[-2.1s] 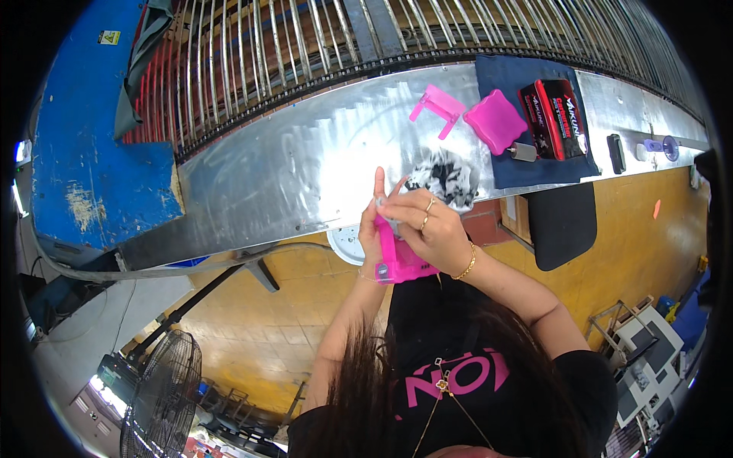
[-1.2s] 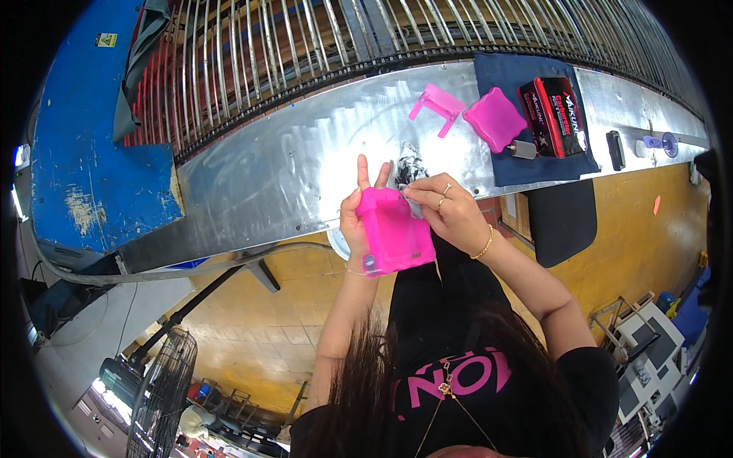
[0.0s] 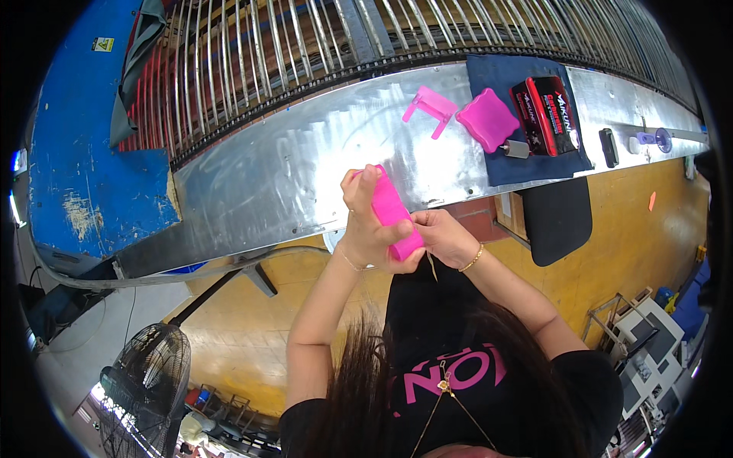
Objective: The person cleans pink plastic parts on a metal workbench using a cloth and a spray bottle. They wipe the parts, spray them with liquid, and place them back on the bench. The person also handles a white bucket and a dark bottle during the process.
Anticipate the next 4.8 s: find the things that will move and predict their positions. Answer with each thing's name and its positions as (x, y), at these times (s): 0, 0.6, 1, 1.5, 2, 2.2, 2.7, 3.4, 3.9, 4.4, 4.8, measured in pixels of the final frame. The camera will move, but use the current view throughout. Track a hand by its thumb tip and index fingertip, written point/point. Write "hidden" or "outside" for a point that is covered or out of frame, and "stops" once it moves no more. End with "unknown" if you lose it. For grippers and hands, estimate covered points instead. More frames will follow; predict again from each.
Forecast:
pink square plastic tray: (393, 213) (342, 223) (347, 212) (389, 221) (389, 218) (377, 209) (363, 204) (376, 170) stops
gray and black stained cloth: (411, 197) (405, 198) (394, 244) (404, 202) (417, 236) (449, 231) (596, 173) (577, 133) stops
left hand: (422, 248)/(412, 222) (283, 217)/(280, 142) (328, 203)/(287, 134) (376, 177)/(352, 138) (374, 178)/(345, 141) (329, 167)/(335, 141) (316, 188)/(345, 177) (329, 164)/(346, 152) (331, 168)/(323, 156) (386, 273)/(377, 268) (434, 304)/(430, 305)
right hand: (401, 221)/(399, 230) (398, 200)/(399, 181) (396, 244)/(380, 225) (408, 220)/(387, 215) (426, 231)/(404, 227) (456, 227)/(438, 217) (602, 161)/(609, 158) (524, 180)/(534, 169) (552, 164)/(551, 159) (550, 171)/(552, 157) (466, 290)/(461, 277)

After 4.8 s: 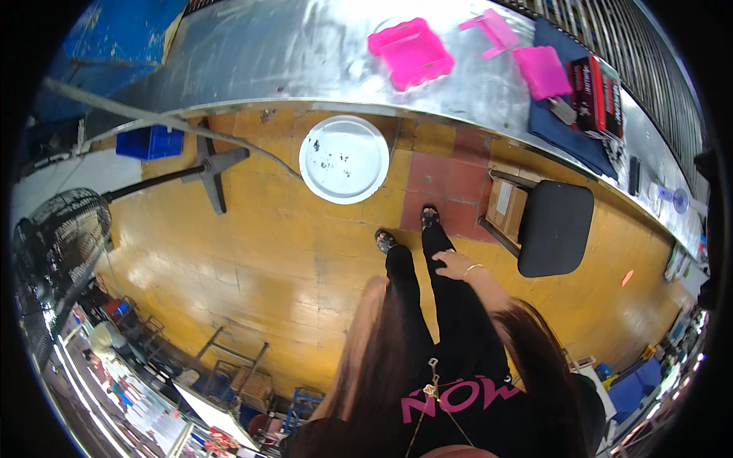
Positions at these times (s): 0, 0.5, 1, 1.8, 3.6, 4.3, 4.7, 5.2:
round white bucket lid: (344, 159) (344, 159) (346, 166) (332, 169) (314, 166) stops
left hand: (391, 279)/(385, 279) (316, 184)/(300, 188) (312, 178)/(306, 185) (299, 196)/(294, 200) (291, 197)/(290, 204) (293, 191)/(287, 198) stops
right hand: (437, 272)/(435, 256) (397, 185)/(405, 174) (382, 151)/(394, 139) (381, 149)/(388, 133) (378, 139)/(381, 139) stops

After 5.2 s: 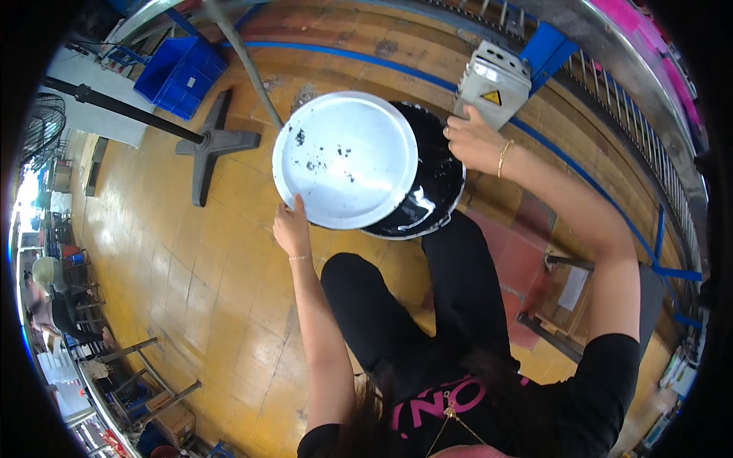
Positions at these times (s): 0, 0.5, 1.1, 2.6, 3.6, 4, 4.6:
round white bucket lid: (345, 160) (372, 156) (386, 156) (386, 156) (390, 139) (393, 125) (405, 123)
thin dark stirring stick: (446, 163) (458, 163) (470, 165) (472, 159) (465, 182) (456, 196) (438, 207)
left hand: (298, 189)/(288, 200) (333, 198)/(328, 211) (390, 187)/(374, 176) (473, 169)/(474, 158) (327, 155)/(290, 132) (331, 127)/(305, 98) (300, 114)/(328, 102)
right hand: (461, 148)/(460, 146) (478, 155)/(478, 156) (486, 156)/(486, 157) (482, 167)/(482, 159) (473, 176)/(476, 177) (465, 191)/(471, 191) (448, 203)/(453, 204)

